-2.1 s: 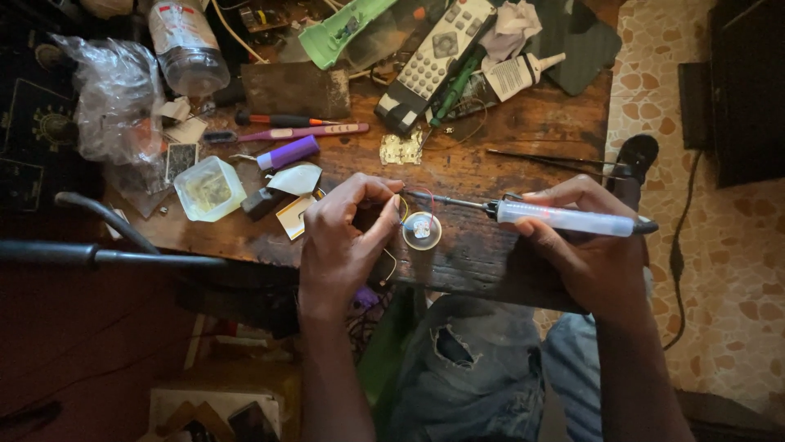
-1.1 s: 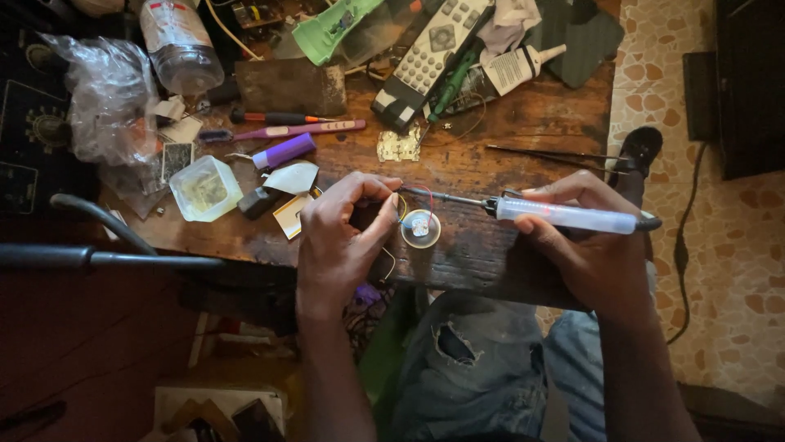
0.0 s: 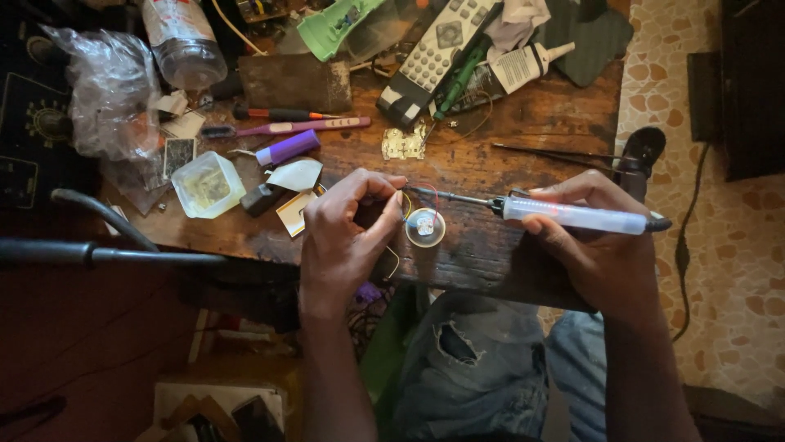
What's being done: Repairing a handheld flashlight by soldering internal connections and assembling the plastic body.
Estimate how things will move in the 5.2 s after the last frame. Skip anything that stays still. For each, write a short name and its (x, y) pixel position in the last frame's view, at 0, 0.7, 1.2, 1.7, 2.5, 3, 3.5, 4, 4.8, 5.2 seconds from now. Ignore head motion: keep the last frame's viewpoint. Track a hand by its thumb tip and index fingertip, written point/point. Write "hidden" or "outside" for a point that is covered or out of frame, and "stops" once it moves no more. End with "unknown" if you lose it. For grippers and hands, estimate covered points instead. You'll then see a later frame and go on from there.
white-handled soldering iron: (541, 212) (542, 213) (542, 212) (544, 213) (544, 214) (551, 214) (554, 214) (589, 214) (596, 202) (596, 203)
left hand: (398, 198)/(390, 205) (398, 194)/(390, 208) (398, 194)/(391, 206) (398, 195)/(392, 209) (398, 193)/(391, 207) (397, 196)/(389, 206) (396, 194)/(390, 205) (399, 194)/(393, 205) (405, 188)/(400, 191) (403, 186)/(400, 188)
right hand: (524, 220)/(538, 201) (528, 220)/(540, 202) (525, 218)/(540, 200) (528, 220)/(540, 201) (527, 222)/(542, 202) (538, 220)/(549, 202) (542, 218)/(551, 198) (582, 211)/(586, 206) (589, 199)/(601, 189) (589, 201)/(598, 190)

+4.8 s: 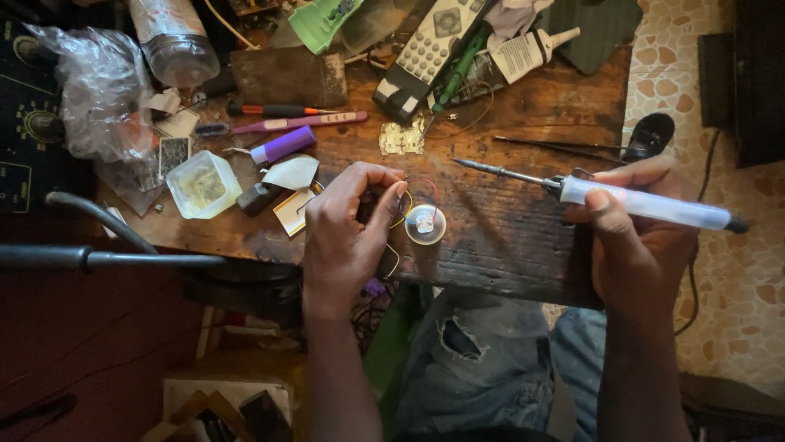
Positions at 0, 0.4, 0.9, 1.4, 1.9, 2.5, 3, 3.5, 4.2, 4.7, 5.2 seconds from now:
white-handled soldering iron: (604, 196) (604, 197) (604, 199) (604, 199) (603, 201) (602, 200) (601, 201) (600, 206) (604, 203) outside outside
left hand: (403, 186)/(398, 189) (400, 184)/(397, 186) (402, 182)/(398, 186) (400, 182)/(397, 184) (400, 180)/(395, 184) (398, 180)/(395, 185) (386, 183)/(383, 188) (270, 203)/(285, 206) (207, 213)/(186, 187) (221, 199)/(224, 190) (181, 208)/(203, 202)
right hand: (595, 194)/(608, 183) (596, 196)/(605, 184) (596, 196)/(603, 184) (595, 196)/(601, 186) (595, 197)/(604, 186) (599, 201)/(609, 186) (601, 199)/(607, 185) (603, 202)/(607, 190) (609, 201)/(612, 185) outside outside

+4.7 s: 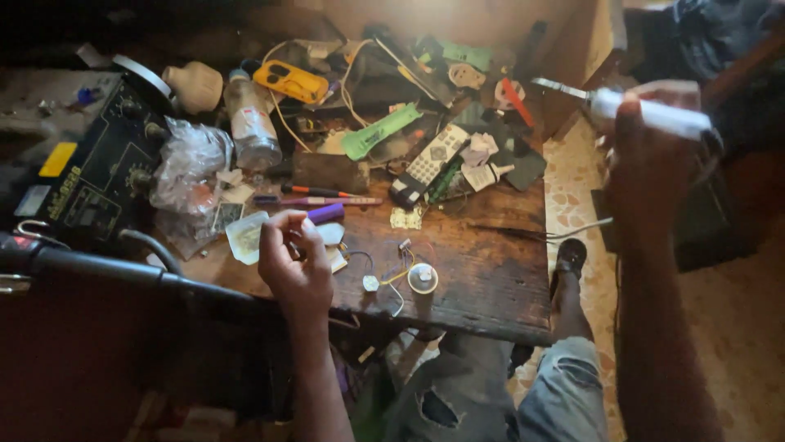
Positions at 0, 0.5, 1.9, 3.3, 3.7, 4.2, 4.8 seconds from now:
white-handled soldering iron: (626, 108) (567, 34) (554, 29) stops
green plastic flashlight half-shell: (381, 130) (381, 130) (398, 129) (375, 160) (383, 154) (370, 158) (353, 170)
small blue switch button: hidden hidden hidden hidden (386, 181) (382, 189) (375, 200)
left hand: (303, 224)/(306, 219) (274, 227)/(284, 228) (390, 142)/(381, 119) (380, 209)/(366, 162) (382, 210)/(372, 156) (360, 204)/(356, 163) (339, 191)/(360, 176)
right hand: (635, 97)/(635, 101) (552, 34)/(572, 22) (446, 199)/(446, 193) (377, 189)/(387, 177) (383, 188)/(393, 177) (375, 199)/(377, 184) (378, 197)/(373, 188)

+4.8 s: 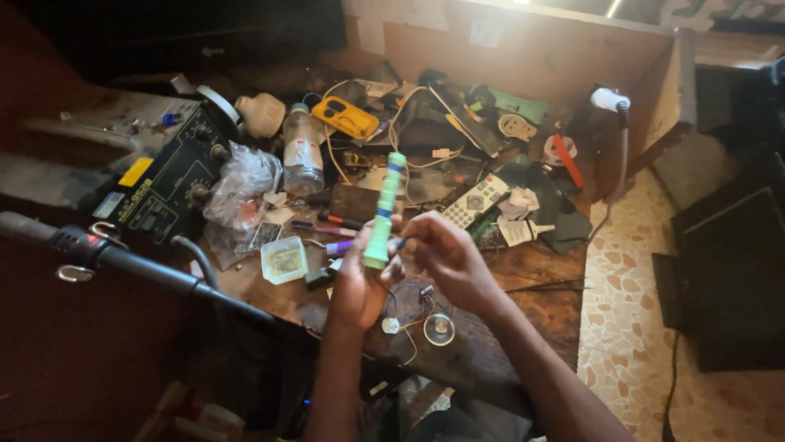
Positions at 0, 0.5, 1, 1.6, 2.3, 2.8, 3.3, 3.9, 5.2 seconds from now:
green plastic flashlight half-shell: (385, 211) (394, 215) (409, 215) (410, 219) (196, 308) hidden hidden (367, 234) (336, 242)
left hand: (369, 230)/(392, 217) (354, 232)/(401, 230) (362, 231)/(398, 251) (411, 258)/(407, 243) (396, 256)/(390, 248) (365, 276)/(355, 261) (375, 257)/(352, 228) (352, 275)/(370, 251) (357, 252)/(355, 243)
right hand: (404, 244)/(400, 233) (402, 247)/(400, 240) (390, 247)/(391, 239) (401, 241)/(412, 237) (205, 358)/(220, 335) outside/(65, 420) outside/(64, 431) (376, 271)/(378, 267) (391, 267)/(383, 262)

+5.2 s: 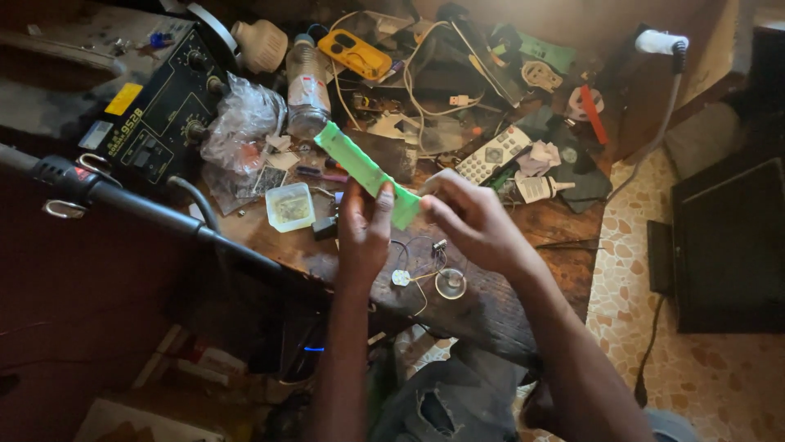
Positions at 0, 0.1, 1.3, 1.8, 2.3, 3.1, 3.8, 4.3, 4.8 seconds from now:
green plastic flashlight half-shell: (368, 173) (359, 171) (373, 171) (361, 173) (350, 173) (367, 173) (387, 176) stops
wired LED reflector and switch assembly: (443, 279) (443, 279) (437, 262) (429, 255) (420, 255) (428, 258) stops
small blue switch button: hidden hidden hidden hidden hidden (412, 214) (416, 185) hidden hidden
left hand: (389, 186)/(386, 177) (375, 186)/(371, 175) (383, 186)/(388, 187) (370, 181)/(386, 182) (365, 186)/(378, 180) (361, 190)/(380, 176) (393, 196)/(393, 177) (402, 189)/(401, 182) (397, 185)/(388, 175)
right hand: (427, 202)/(419, 197) (439, 208)/(436, 198) (444, 225)/(441, 214) (438, 224)/(435, 221) (407, 216)/(415, 209) (423, 215)/(420, 206) (419, 200)/(422, 186) (421, 208)/(411, 205) (447, 204)/(444, 195)

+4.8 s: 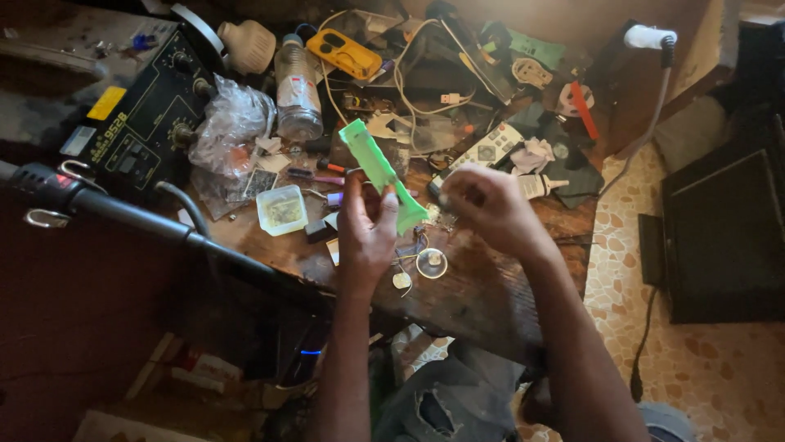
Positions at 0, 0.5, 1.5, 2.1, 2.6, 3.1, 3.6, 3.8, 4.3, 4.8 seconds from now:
green plastic flashlight half-shell: (381, 176) (375, 168) (384, 175) (409, 173) stops
wired LED reflector and switch assembly: (426, 260) (427, 260) (423, 244) (423, 242) (423, 241) (426, 238) stops
left hand: (392, 188)/(383, 178) (384, 186)/(377, 174) (402, 192)/(388, 178) (413, 190)/(405, 179) (411, 191)/(403, 179) (410, 191)/(407, 179) (409, 191)/(402, 175) (409, 192)/(401, 175) (407, 190)/(404, 176) (397, 185)/(404, 179)
right hand: (443, 206)/(439, 196) (425, 231)/(428, 223) (420, 210)/(415, 206) (417, 206)/(416, 203) (415, 208)/(411, 202) (419, 207)/(419, 203) (422, 201)/(417, 198) (421, 202)/(417, 196) (418, 201)/(421, 197) (425, 203)/(411, 187)

